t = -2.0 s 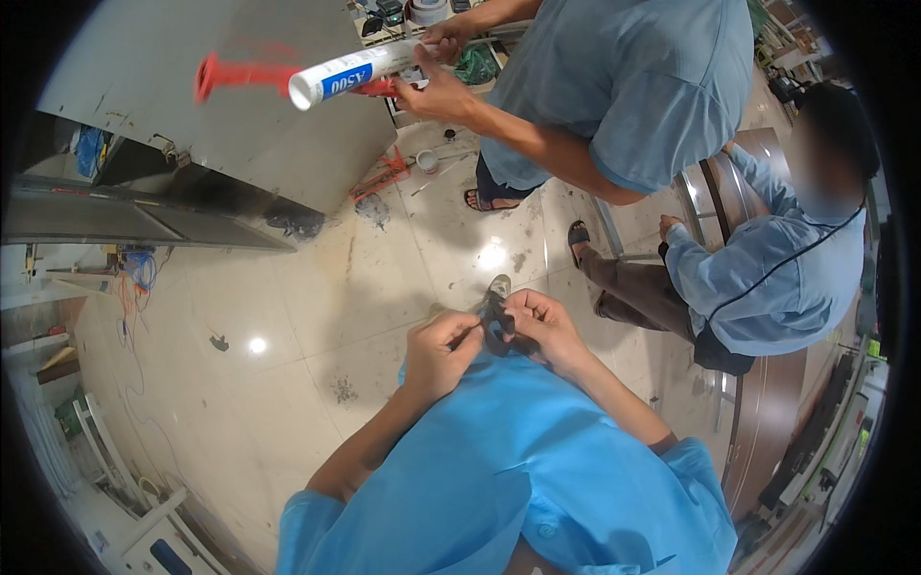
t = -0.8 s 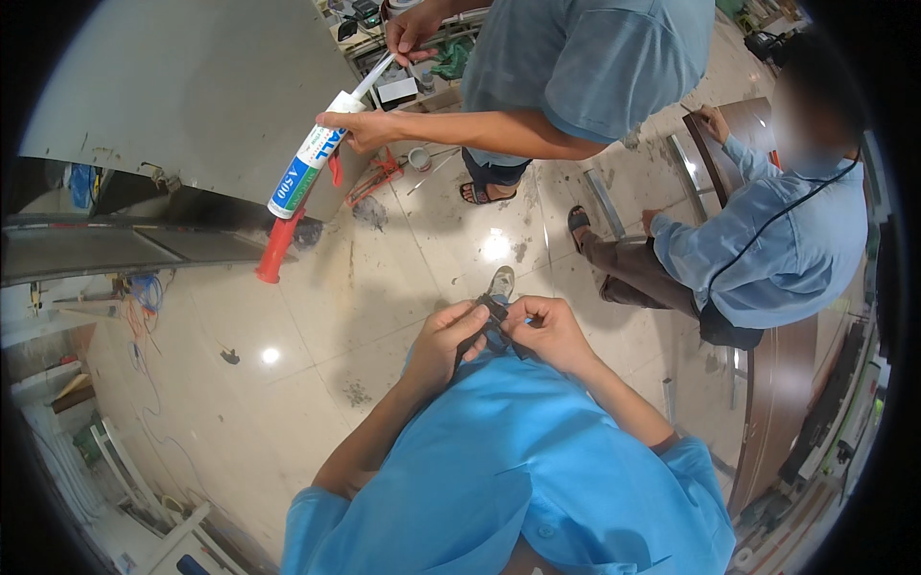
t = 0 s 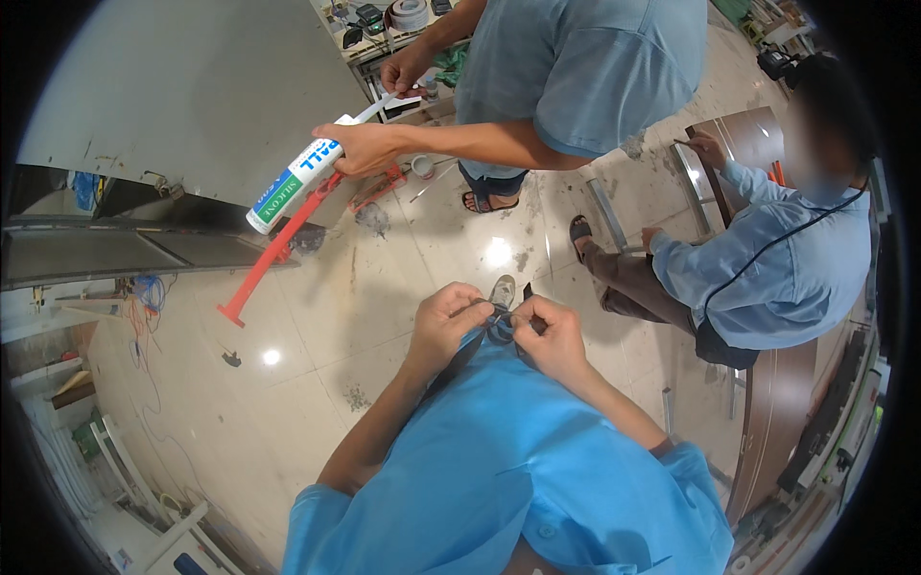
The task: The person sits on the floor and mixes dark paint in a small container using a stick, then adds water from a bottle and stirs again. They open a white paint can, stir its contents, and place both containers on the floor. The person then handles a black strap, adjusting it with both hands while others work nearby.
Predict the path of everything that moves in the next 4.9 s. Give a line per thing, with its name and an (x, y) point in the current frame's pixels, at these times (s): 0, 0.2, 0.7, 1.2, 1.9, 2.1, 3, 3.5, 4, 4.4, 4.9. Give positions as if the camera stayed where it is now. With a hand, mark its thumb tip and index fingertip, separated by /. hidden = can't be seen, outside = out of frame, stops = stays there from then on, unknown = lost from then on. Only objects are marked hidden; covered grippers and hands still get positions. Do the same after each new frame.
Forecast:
left hand: (486, 305)/(486, 300) (488, 301)/(490, 295) (491, 304)/(490, 296) (498, 300)/(495, 290) (497, 316)/(508, 316) (497, 312)/(508, 316) (496, 301)/(507, 296) (485, 308)/(488, 298) (484, 307)/(487, 299) (493, 314)/(497, 311) (494, 318)/(500, 321)

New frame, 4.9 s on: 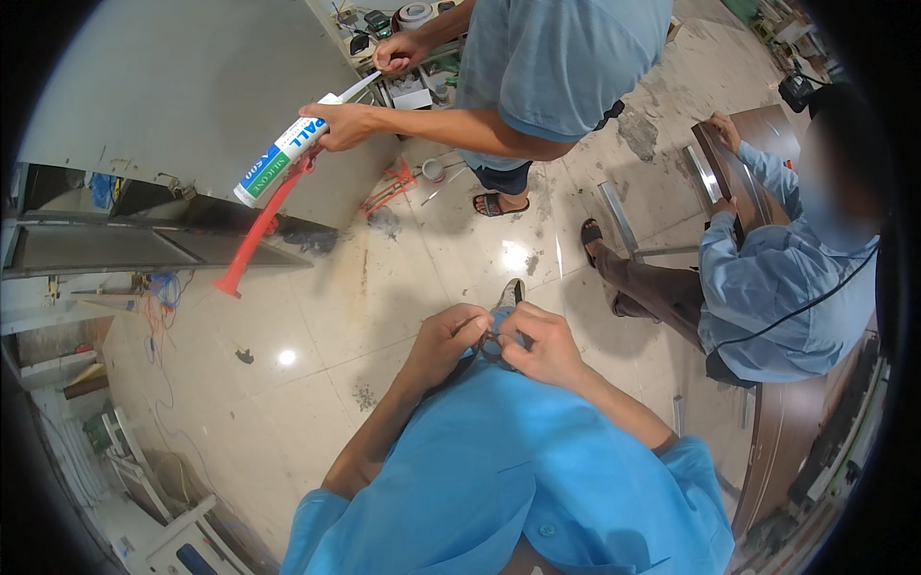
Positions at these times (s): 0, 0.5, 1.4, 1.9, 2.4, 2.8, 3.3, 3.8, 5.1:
black strap: (489, 336) (480, 341) (476, 327) (484, 322) (491, 324) (486, 333) (491, 338) (487, 340) (497, 260)
left hand: (480, 318)/(489, 321) (479, 318)/(484, 321) (479, 312)/(479, 302) (476, 315)/(481, 303) (482, 325)/(478, 314) (459, 365)/(456, 357) (462, 353)/(468, 341) (467, 340)/(470, 330) (492, 282)/(489, 276)
right hand: (503, 341)/(502, 334) (495, 339)/(494, 334) (490, 322)/(491, 316) (496, 319)/(500, 315) (502, 320)/(497, 308) (494, 334)/(492, 314) (505, 325)/(502, 315) (495, 313)/(485, 317) (502, 305)/(502, 296)

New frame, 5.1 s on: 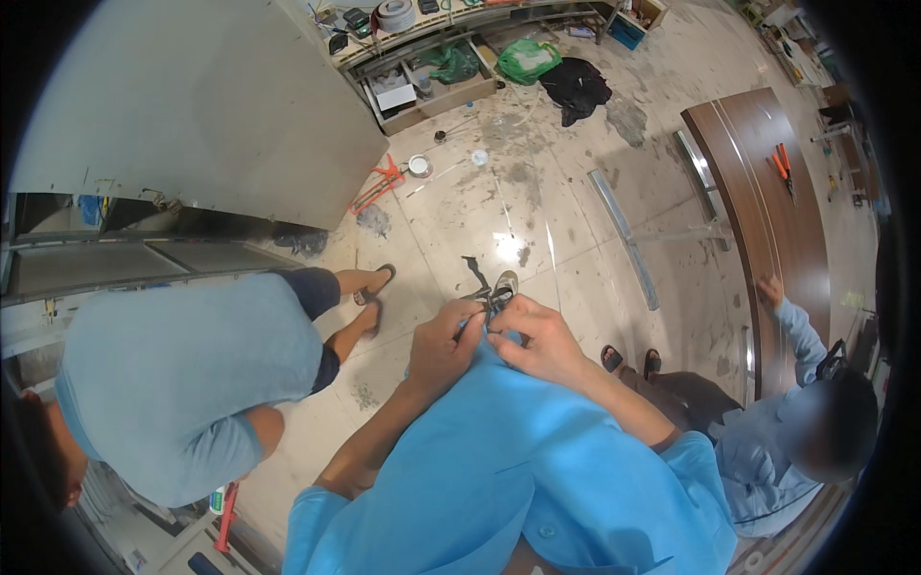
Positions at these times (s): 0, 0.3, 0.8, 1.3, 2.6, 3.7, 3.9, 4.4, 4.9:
black strap: (486, 298) (484, 311) (478, 316) (478, 313) (486, 311) (436, 282) (435, 280) (433, 279) (373, 233)
left hand: (482, 322)/(478, 315) (476, 324)/(473, 317) (465, 319)/(464, 311) (466, 324)/(466, 313) (474, 326)/(474, 319) (432, 300)/(430, 296) (431, 298)/(431, 294) (433, 297)/(430, 293) (362, 240)/(373, 253)
right hand: (494, 348)/(494, 337) (490, 367)/(490, 359) (498, 388)/(500, 382) (499, 328)/(499, 327) (493, 314)/(493, 315) (444, 285)/(448, 286) (445, 284)/(449, 285) (446, 280)/(446, 281) (385, 243)/(387, 242)

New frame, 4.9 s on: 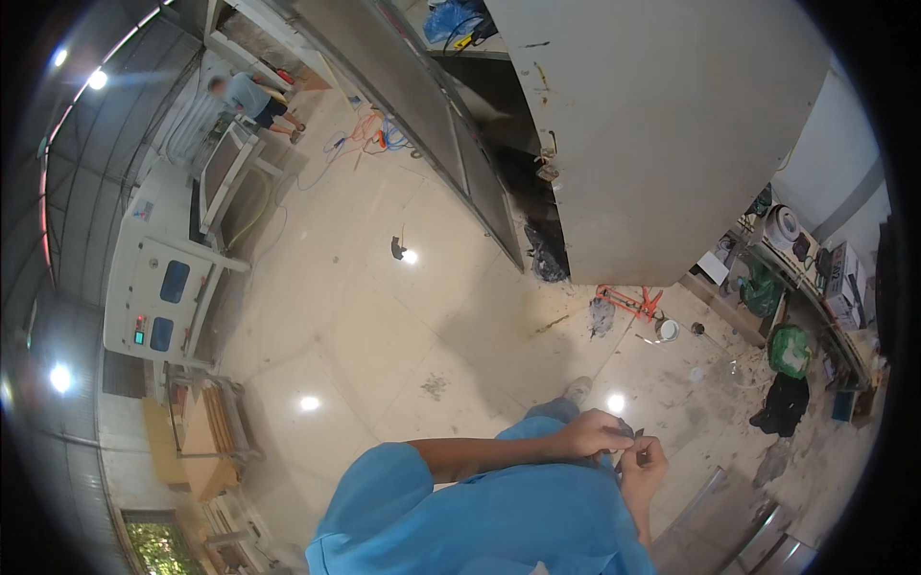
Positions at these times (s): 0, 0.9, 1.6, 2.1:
black strap: (633, 438) (629, 408) (621, 428) (619, 432)
left hand: (628, 444)/(617, 449) (630, 422)/(629, 413) (618, 440)/(618, 434) (621, 430)/(614, 443)
right hand: (627, 448)/(629, 451) (628, 426)/(633, 425) (621, 444)/(623, 450) (629, 446)/(627, 442)

